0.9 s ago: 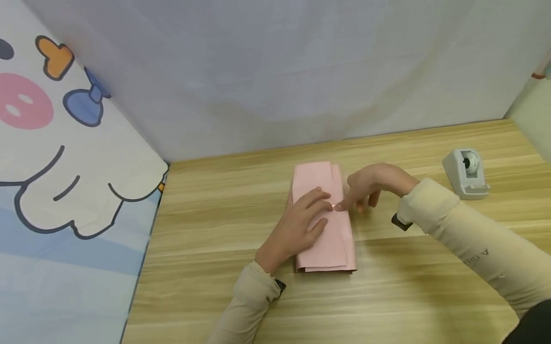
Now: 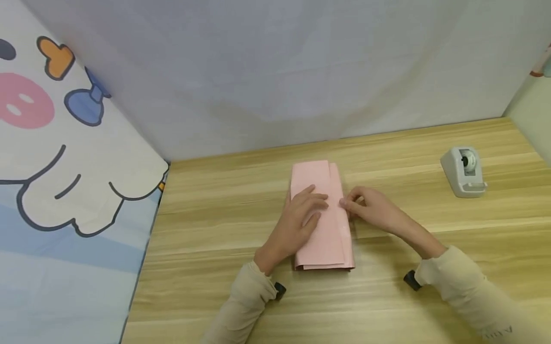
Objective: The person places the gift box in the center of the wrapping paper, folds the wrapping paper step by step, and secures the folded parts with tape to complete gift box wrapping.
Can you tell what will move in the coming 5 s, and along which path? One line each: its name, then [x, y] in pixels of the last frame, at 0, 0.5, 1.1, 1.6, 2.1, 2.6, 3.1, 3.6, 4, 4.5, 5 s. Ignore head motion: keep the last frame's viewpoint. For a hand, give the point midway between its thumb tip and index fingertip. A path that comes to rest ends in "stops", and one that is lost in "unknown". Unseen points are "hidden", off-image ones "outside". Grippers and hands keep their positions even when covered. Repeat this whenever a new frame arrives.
left hand: [317, 210] [313, 224] [315, 226] [310, 223] [314, 220] [314, 217] [325, 214] stops
right hand: [336, 204] [331, 228] [329, 227] [331, 221] [332, 219] [338, 216] [343, 227] [346, 238] [346, 227] [348, 235] [343, 225]

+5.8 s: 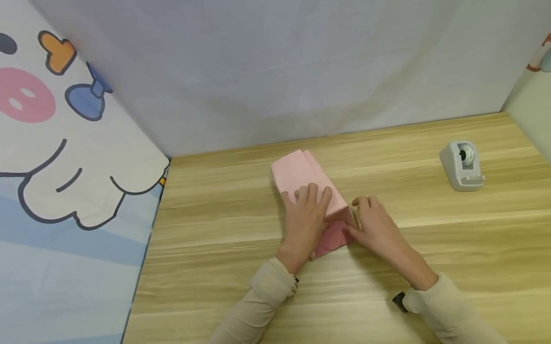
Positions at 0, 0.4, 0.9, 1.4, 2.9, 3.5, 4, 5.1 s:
left hand: [322, 205] [318, 208] [312, 206] [286, 215] [287, 222] [287, 231] [282, 225] [290, 221]
right hand: [341, 213] [327, 209] [318, 211] [310, 210] [301, 207] [294, 206] [293, 208] [303, 207]

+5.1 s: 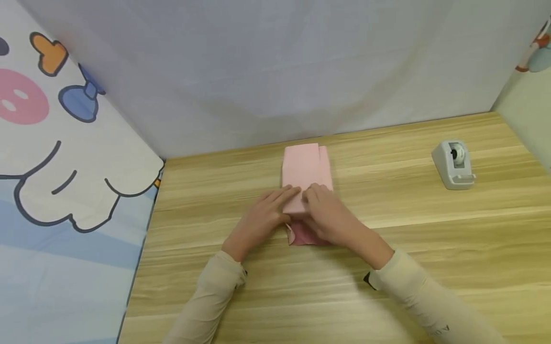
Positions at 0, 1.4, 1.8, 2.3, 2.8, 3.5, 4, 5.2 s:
left hand: [286, 220] [283, 218] [284, 220] [289, 221] [290, 220] [295, 207] stops
right hand: [300, 207] [293, 236] [291, 233] [296, 232] [296, 230] [305, 226] [311, 224] [305, 239]

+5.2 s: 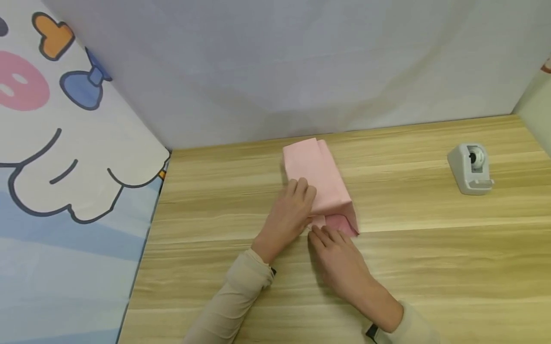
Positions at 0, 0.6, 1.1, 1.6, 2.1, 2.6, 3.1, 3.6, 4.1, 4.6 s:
right hand: [312, 239] [315, 238] [311, 239] [319, 243] [321, 245] [355, 222] [341, 220] [331, 217] stops

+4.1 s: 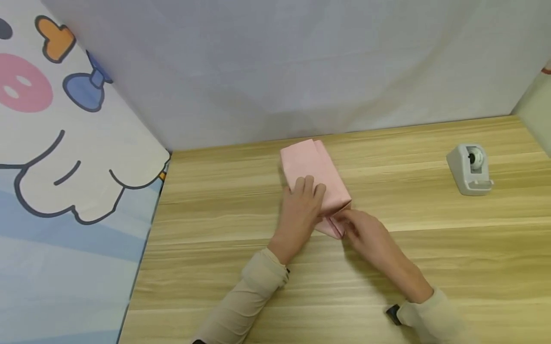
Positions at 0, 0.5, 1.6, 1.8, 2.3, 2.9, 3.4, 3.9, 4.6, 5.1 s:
right hand: [333, 218] [331, 215] [328, 226] [330, 226] [339, 223] [335, 225] [330, 237] [334, 240] [335, 235] [332, 243]

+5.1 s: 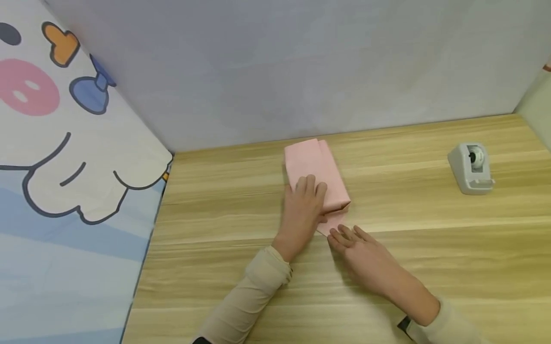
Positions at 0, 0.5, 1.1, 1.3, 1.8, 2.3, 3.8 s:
right hand: [331, 244] [334, 241] [337, 226] [342, 204] [338, 205] [338, 206] [327, 221]

